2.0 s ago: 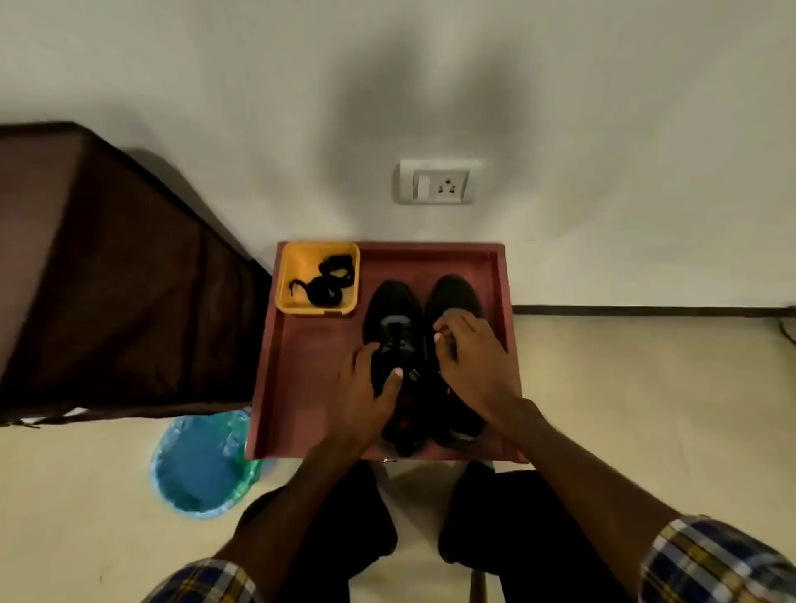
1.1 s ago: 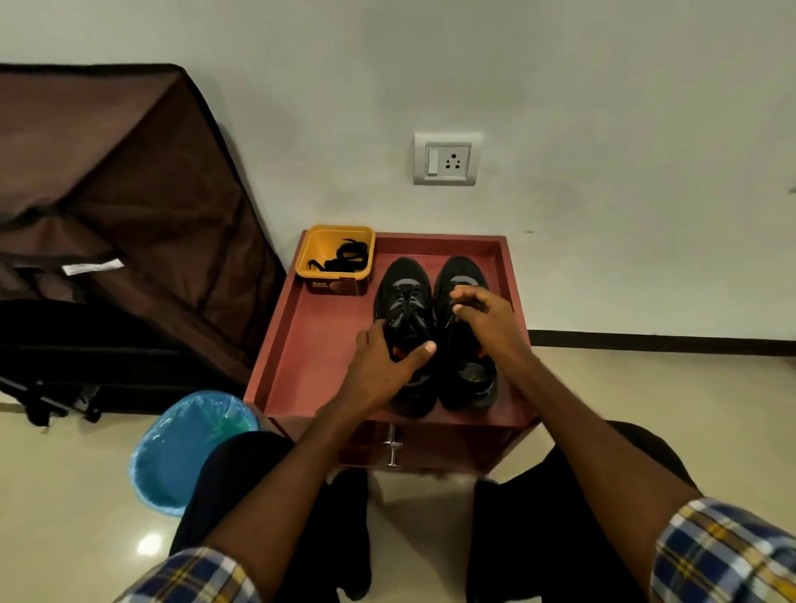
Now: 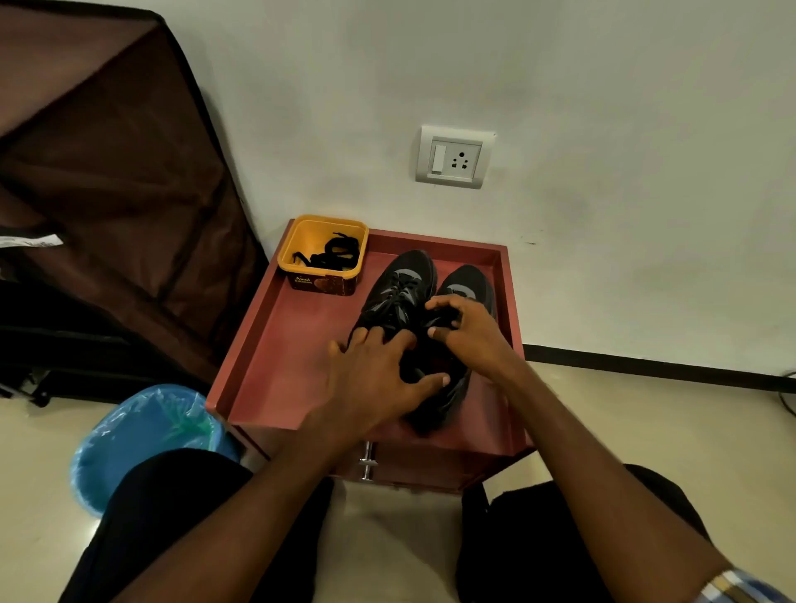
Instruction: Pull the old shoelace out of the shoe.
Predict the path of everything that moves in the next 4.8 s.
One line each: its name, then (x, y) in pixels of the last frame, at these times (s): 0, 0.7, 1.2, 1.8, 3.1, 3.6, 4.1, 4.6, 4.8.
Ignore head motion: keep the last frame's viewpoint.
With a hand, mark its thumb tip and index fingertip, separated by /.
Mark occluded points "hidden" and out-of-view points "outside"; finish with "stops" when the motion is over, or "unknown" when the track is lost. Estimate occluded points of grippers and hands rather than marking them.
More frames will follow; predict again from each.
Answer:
black shoe with orange tongue tab: (392, 311) (385, 311) (359, 314) (384, 330) (452, 337) stops
black shoe with orange tongue tab: (448, 348) (444, 350) (424, 377) (383, 405) (387, 328) stops
old black shoelace: (396, 296) (388, 296) (350, 307) (376, 313) (469, 297) (457, 274) (493, 280) (502, 320) (483, 330)
left hand: (446, 372)/(412, 339) (426, 395)/(412, 358) (371, 410)/(366, 379) (326, 367)/(311, 339) (446, 292)/(445, 264) (426, 251)/(433, 247) (423, 252)/(426, 237) (446, 306)/(451, 279) (459, 327)/(462, 291)
right hand: (430, 330)/(425, 305) (430, 323)/(420, 302) (367, 333)/(347, 290) (373, 344)/(403, 319) (484, 300)/(487, 297) (492, 257)/(486, 262) (519, 240)/(525, 251) (552, 310)/(549, 321) (490, 325)/(513, 275)

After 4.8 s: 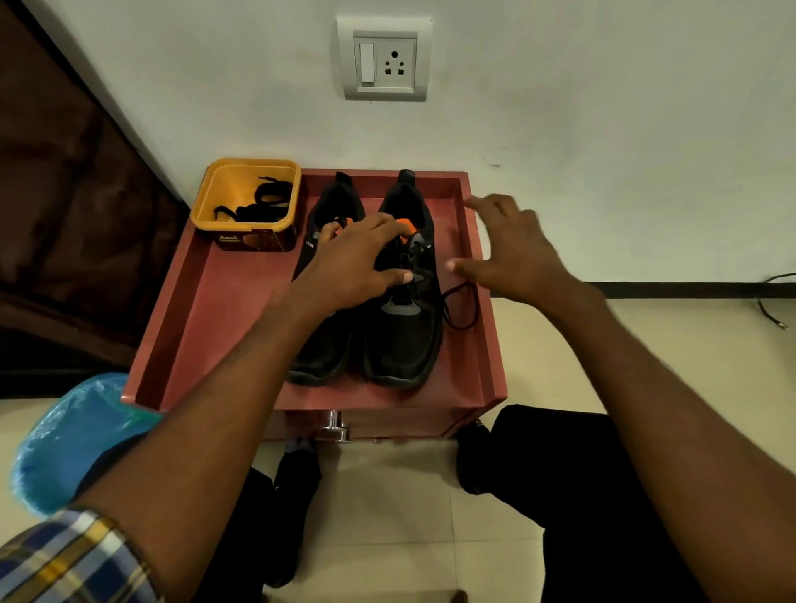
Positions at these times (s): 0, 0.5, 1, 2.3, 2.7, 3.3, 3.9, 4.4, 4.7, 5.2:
black shoe with orange tongue tab: (404, 286) (401, 285) (401, 286) (416, 283) (417, 282) (418, 282) (417, 281) (421, 283) (420, 283) (409, 281)
old black shoelace: (429, 283) (429, 283) (404, 259) (421, 226) (410, 246) (413, 249) (430, 225) (451, 241) (450, 245) (414, 238)
left hand: (411, 273)/(411, 229) (400, 275)/(393, 237) (377, 245)/(392, 227) (373, 240)/(395, 225) (383, 239)/(398, 213) (390, 246)/(396, 222) (391, 249)/(402, 226) (419, 249)/(412, 233) (412, 243)/(410, 237) (399, 236)/(398, 236)
right hand: (446, 266)/(470, 203) (404, 295)/(408, 243) (407, 242)/(399, 240) (469, 197)/(454, 194) (409, 231)/(402, 228) (407, 236)/(398, 225) (467, 219)/(455, 208) (480, 221)/(476, 230) (469, 247)/(476, 255) (404, 285)/(411, 217)

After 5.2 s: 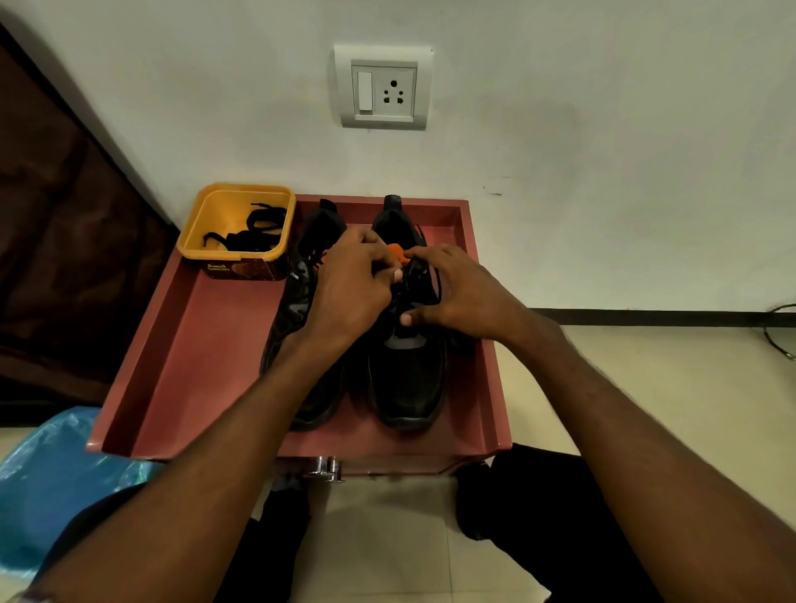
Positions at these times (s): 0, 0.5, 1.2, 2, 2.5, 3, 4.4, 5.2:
old black shoelace: (410, 283) (404, 283) (395, 273) (391, 267) (380, 268) (383, 272) (395, 287) (398, 287)
left hand: (396, 270)/(394, 269) (396, 254)/(395, 255) (368, 252)/(385, 245) (366, 240)/(372, 241) (349, 232)/(357, 235) (362, 251)/(368, 253) (355, 276)/(384, 232) (405, 303)/(390, 249)
right hand: (400, 322)/(409, 249) (398, 320)/(413, 250) (396, 273)/(403, 259) (393, 267)/(397, 254) (385, 285)/(397, 248) (379, 312)/(399, 248) (404, 267)/(387, 264) (396, 285)/(394, 281)

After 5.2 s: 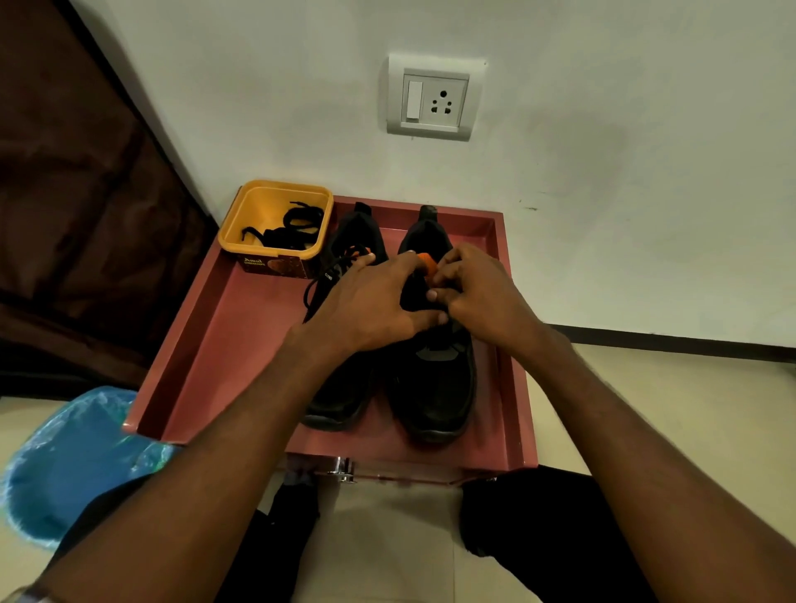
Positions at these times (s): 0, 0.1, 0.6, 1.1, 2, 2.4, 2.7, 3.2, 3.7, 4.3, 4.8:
old black shoelace: (432, 296) (433, 297) (437, 291) (445, 277) (432, 291) (438, 283) (427, 291) (435, 289) (436, 287) (446, 283) (470, 299)
left hand: (440, 313)/(428, 257) (449, 322)/(424, 257) (445, 319)/(422, 256) (445, 319)/(420, 254) (440, 317)/(419, 249) (441, 319)/(418, 248) (440, 317)/(417, 251) (440, 321)/(416, 252) (439, 319)/(415, 251) (438, 315)/(432, 275) (439, 306)/(436, 274)
right hand: (430, 293)/(428, 290) (438, 291)/(433, 290) (447, 276)/(441, 271) (479, 245)/(464, 238) (426, 288)/(420, 266) (453, 248)/(455, 251) (417, 292)/(419, 273) (440, 265)/(442, 263) (433, 280)/(429, 259) (451, 293)/(443, 262) (499, 270)/(494, 260)

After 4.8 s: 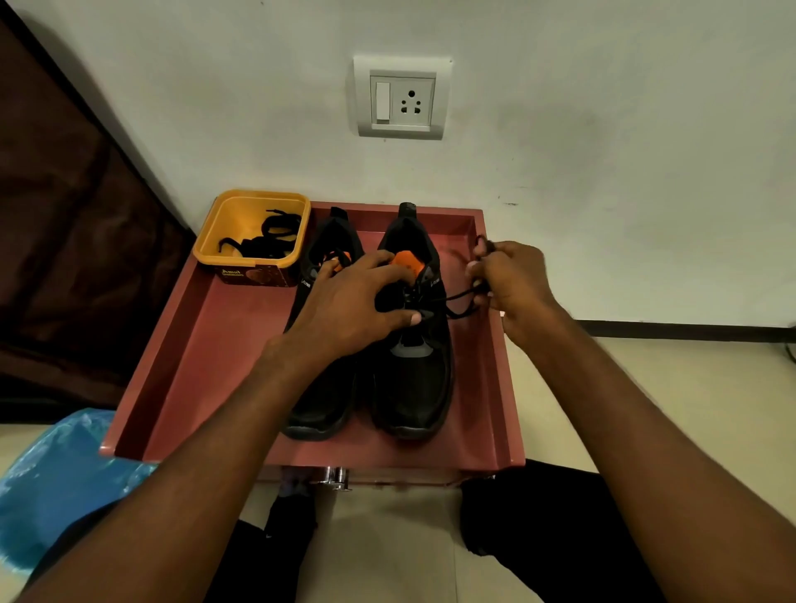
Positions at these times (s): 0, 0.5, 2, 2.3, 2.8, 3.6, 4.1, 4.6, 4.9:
old black shoelace: (450, 298) (417, 309) (400, 285) (402, 293) (400, 299) (401, 275) (397, 302) (407, 296) (406, 301)
left hand: (418, 308)/(413, 275) (411, 294)/(408, 287) (379, 227)/(379, 238) (398, 269)/(396, 269) (392, 282)/(390, 285) (360, 231)/(362, 232) (374, 277)/(391, 273) (366, 274)/(388, 239) (409, 340)/(402, 245)
right hand: (478, 267)/(472, 257) (423, 316)/(431, 251) (402, 349)/(413, 251) (400, 348)/(412, 250) (400, 348)/(410, 250) (403, 347)/(418, 254) (399, 345)/(420, 265) (415, 288)/(410, 259) (407, 289)/(404, 279)

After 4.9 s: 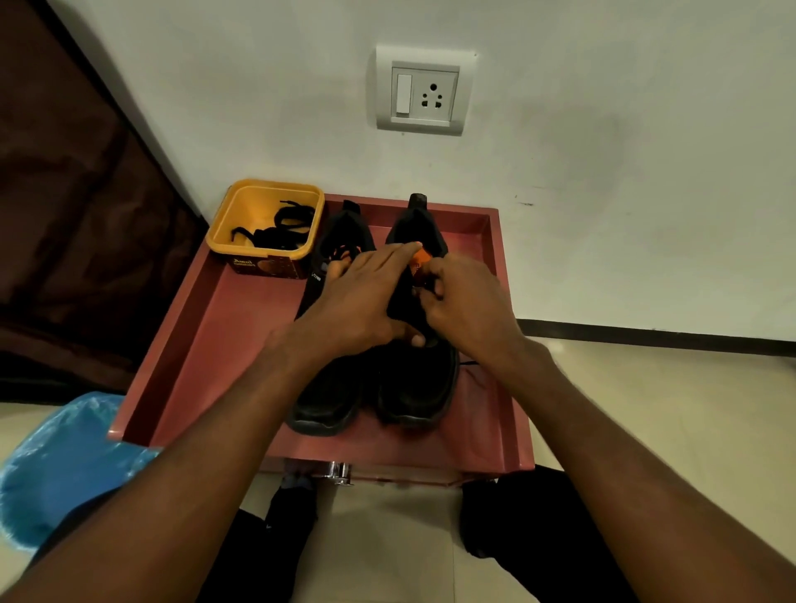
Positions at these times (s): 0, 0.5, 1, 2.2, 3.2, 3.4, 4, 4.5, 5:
old black shoelace: (419, 298) (413, 295) (413, 299) (428, 281) (413, 296) (416, 292) (415, 293) (415, 294) (435, 282)
left hand: (422, 339)/(418, 242) (402, 299)/(410, 252) (372, 291)/(407, 254) (422, 325)/(411, 248) (415, 317)/(411, 247) (421, 323)/(411, 249) (421, 324)/(410, 248) (420, 324)/(411, 247) (425, 328)/(415, 251)
right hand: (421, 286)/(419, 276) (416, 287)/(416, 276) (417, 293)/(413, 281) (447, 270)/(440, 262) (411, 299)/(405, 272) (413, 294)/(407, 281) (415, 291)/(410, 277) (414, 287)/(413, 272) (440, 264)/(437, 269)

